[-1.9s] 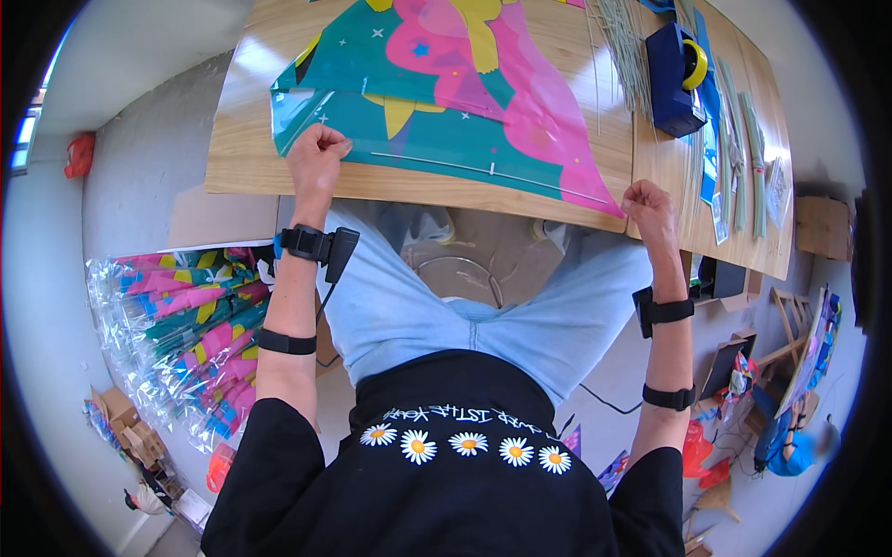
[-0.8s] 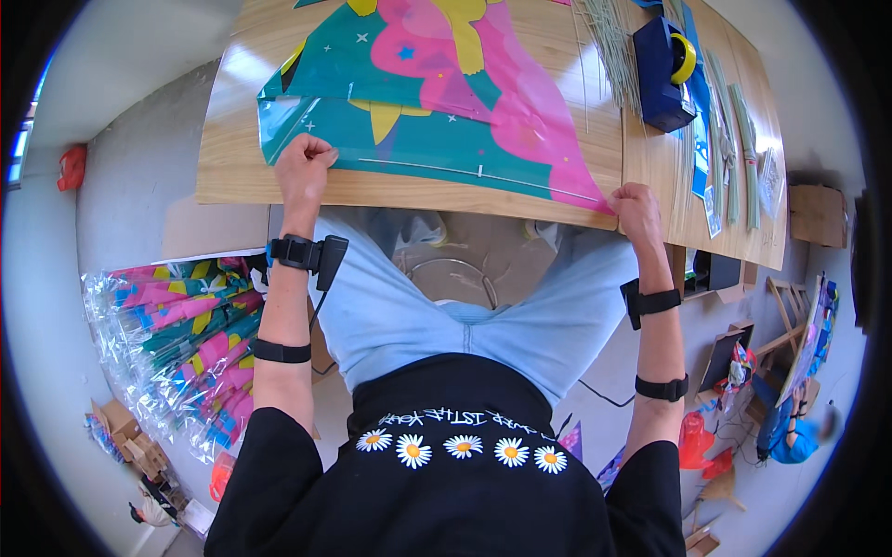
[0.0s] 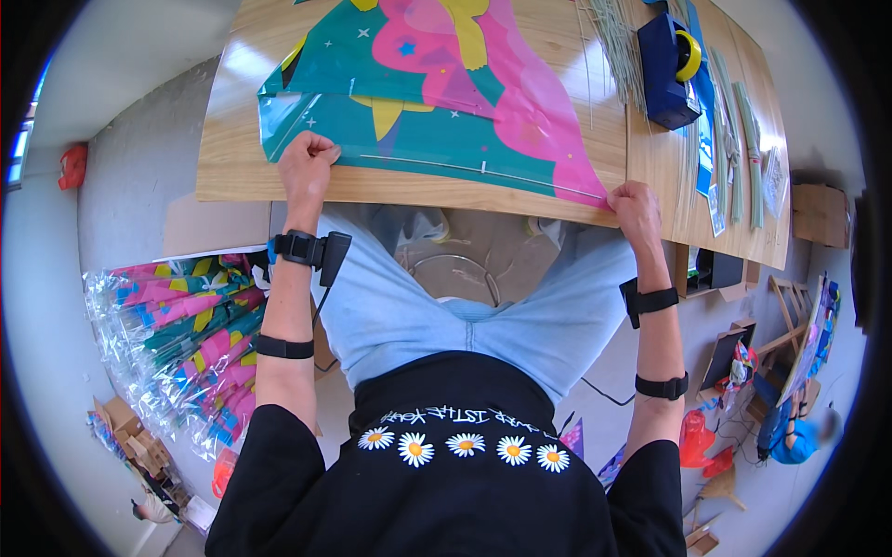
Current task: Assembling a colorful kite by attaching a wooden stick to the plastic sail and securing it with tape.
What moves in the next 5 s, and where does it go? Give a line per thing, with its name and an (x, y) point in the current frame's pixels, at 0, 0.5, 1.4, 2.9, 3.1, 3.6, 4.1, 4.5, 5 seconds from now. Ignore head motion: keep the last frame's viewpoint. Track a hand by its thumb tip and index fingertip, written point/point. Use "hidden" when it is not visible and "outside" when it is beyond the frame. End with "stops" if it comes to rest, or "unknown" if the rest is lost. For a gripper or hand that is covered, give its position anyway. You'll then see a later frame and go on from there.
left hand: (335, 150)/(328, 151) (340, 149)/(331, 150) (335, 150)/(328, 152) (341, 150)/(327, 146) (341, 148)/(326, 145) (341, 148)/(328, 146) (328, 146)/(323, 140) (349, 153)/(346, 149) (353, 153)/(346, 149)
right hand: (611, 196)/(615, 199) (610, 197)/(614, 201) (607, 197)/(612, 201) (611, 199)/(616, 199) (614, 197)/(621, 197) (615, 193)/(625, 200) (592, 169)/(594, 166) (375, 149)/(375, 148) (425, 156)/(419, 152)

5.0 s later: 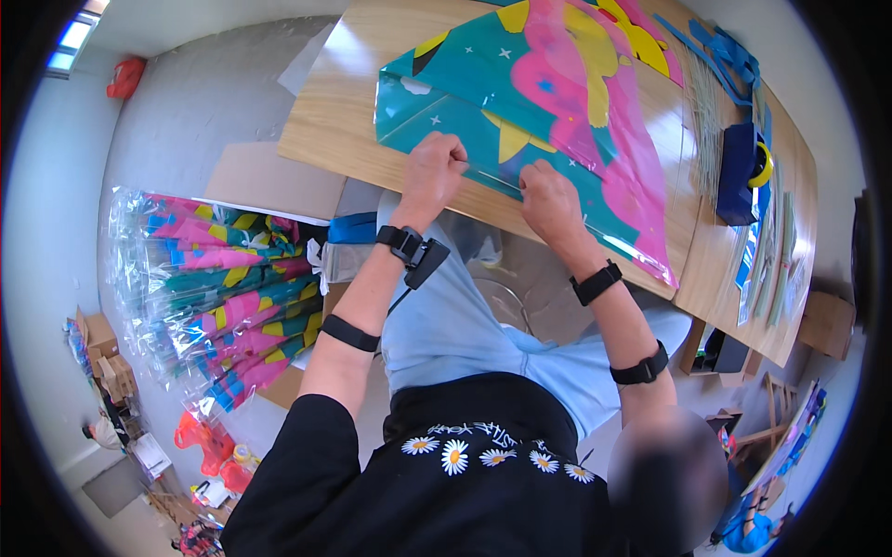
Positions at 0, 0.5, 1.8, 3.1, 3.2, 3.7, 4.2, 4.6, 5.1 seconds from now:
thin pale wooden stick: (559, 207) (560, 211) (574, 221) (565, 215) (565, 216) (567, 220) (571, 211) stops
left hand: (463, 164)/(460, 158) (459, 163)/(455, 155) (537, 197)/(535, 192) (521, 192)/(518, 186) (522, 191)/(520, 183) (636, 261)/(637, 256) stops
right hand: (532, 190)/(527, 185) (595, 212)/(595, 211) (667, 271)/(667, 271) (658, 272)/(659, 276) (655, 274)/(658, 279) (654, 282)/(657, 285) (648, 275)/(650, 281) (645, 268)/(647, 275) (644, 268)/(645, 273)

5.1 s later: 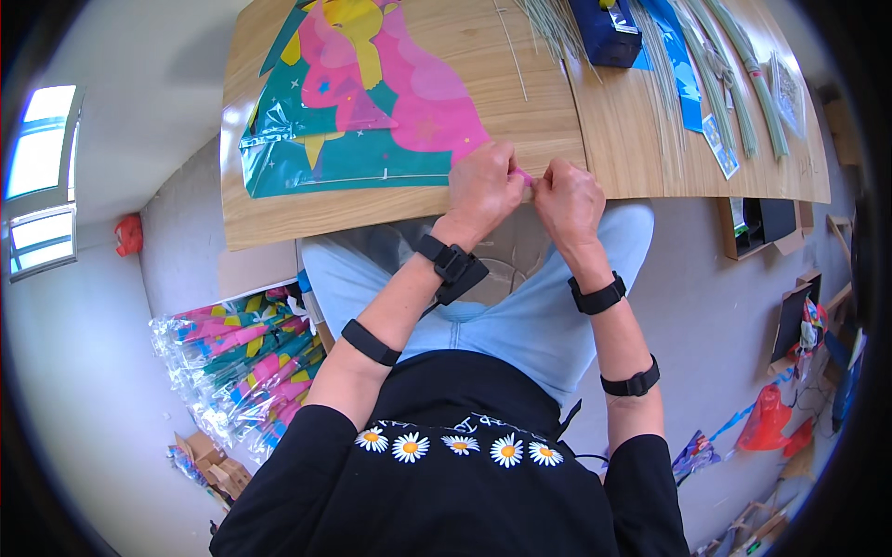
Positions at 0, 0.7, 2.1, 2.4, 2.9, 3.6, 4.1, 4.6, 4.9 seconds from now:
left hand: (516, 173)/(508, 170) (515, 167)/(506, 166) (514, 174)/(506, 166) (521, 172)/(507, 167) (517, 172)/(506, 168) (513, 167)/(505, 165) (502, 156)/(499, 157) (522, 174)/(517, 168) (513, 170)/(514, 165)

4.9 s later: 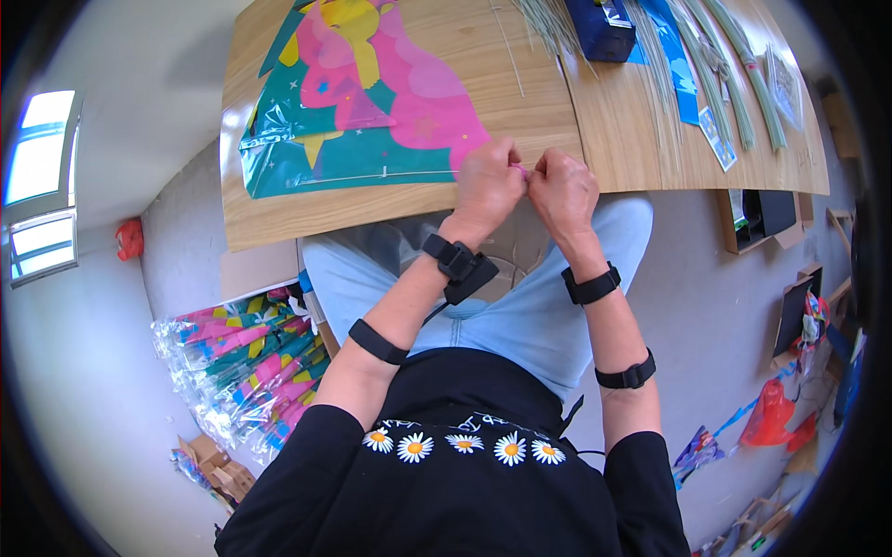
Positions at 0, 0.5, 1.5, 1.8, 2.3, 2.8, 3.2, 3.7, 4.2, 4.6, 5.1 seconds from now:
small piece of clear tape: hidden hidden hidden hidden hidden hidden hidden (518, 208) (536, 207) (517, 212) (510, 216)
left hand: (512, 166)/(512, 161) (518, 167)/(514, 160) (511, 163)/(507, 155) (510, 162)/(509, 154) (508, 164)/(506, 153) (508, 156)/(505, 149) (497, 162)/(487, 159) (507, 208)/(471, 172) (476, 192)/(451, 173) (483, 187)/(484, 180) (479, 197)/(480, 190)

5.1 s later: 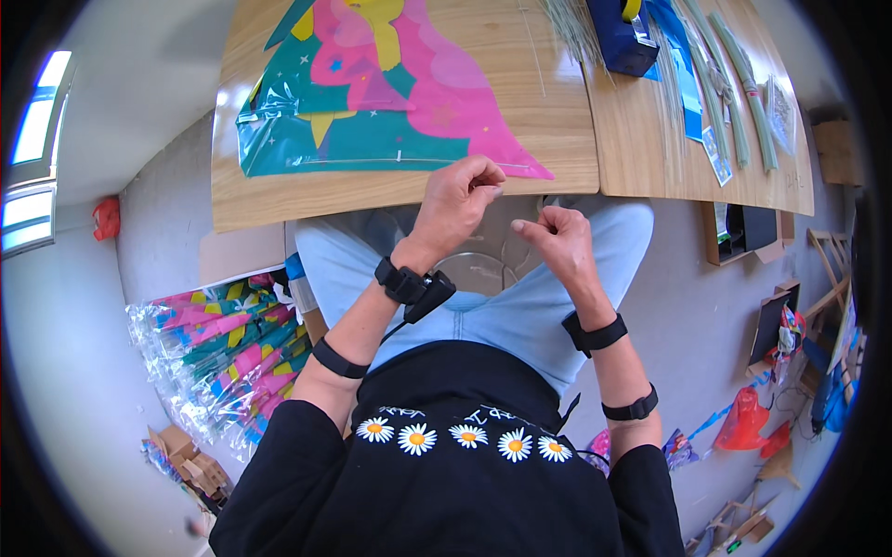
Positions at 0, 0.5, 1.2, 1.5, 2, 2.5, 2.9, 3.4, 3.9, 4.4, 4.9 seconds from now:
small piece of clear tape: (525, 211) (517, 215) (506, 218) (507, 216) (499, 223) (493, 215) (492, 204) (484, 206) (498, 228) hidden hidden
left hand: (496, 189)/(498, 182) (501, 215)/(503, 202) (496, 220)/(499, 214) (501, 214)/(500, 207) (499, 221)/(499, 201) (495, 206)/(491, 202) (494, 198)/(491, 201) (484, 194)/(495, 191) (497, 220)/(499, 195) (481, 207)/(481, 183) (507, 220)/(504, 158)
right hand: (528, 229)/(540, 236) (530, 220)/(524, 221) (535, 213)/(532, 224) (519, 216)/(516, 221) (533, 216)/(530, 229) (512, 216)/(500, 226) (518, 220)/(515, 231) (523, 222)/(523, 226) (524, 224)/(525, 218) (535, 221)/(540, 212) (530, 227)/(552, 171)

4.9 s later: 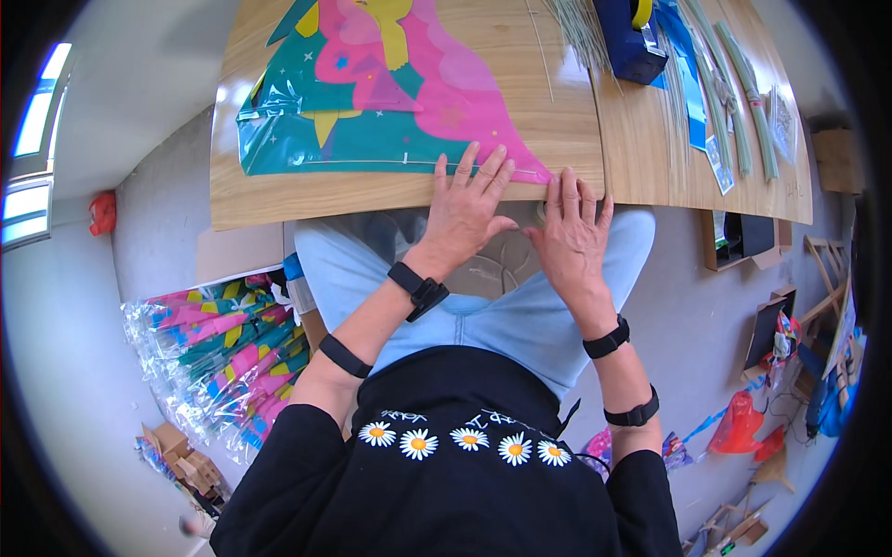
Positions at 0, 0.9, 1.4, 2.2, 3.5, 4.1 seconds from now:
fresh strip of clear tape: hidden hidden (651, 49) (622, 112) (548, 174) (541, 174)
right hand: (534, 232)/(557, 177) (639, 110)/(653, 98) (648, 39)/(649, 48) (667, 96)/(652, 102) (546, 171)/(551, 177) (538, 175)/(545, 180)

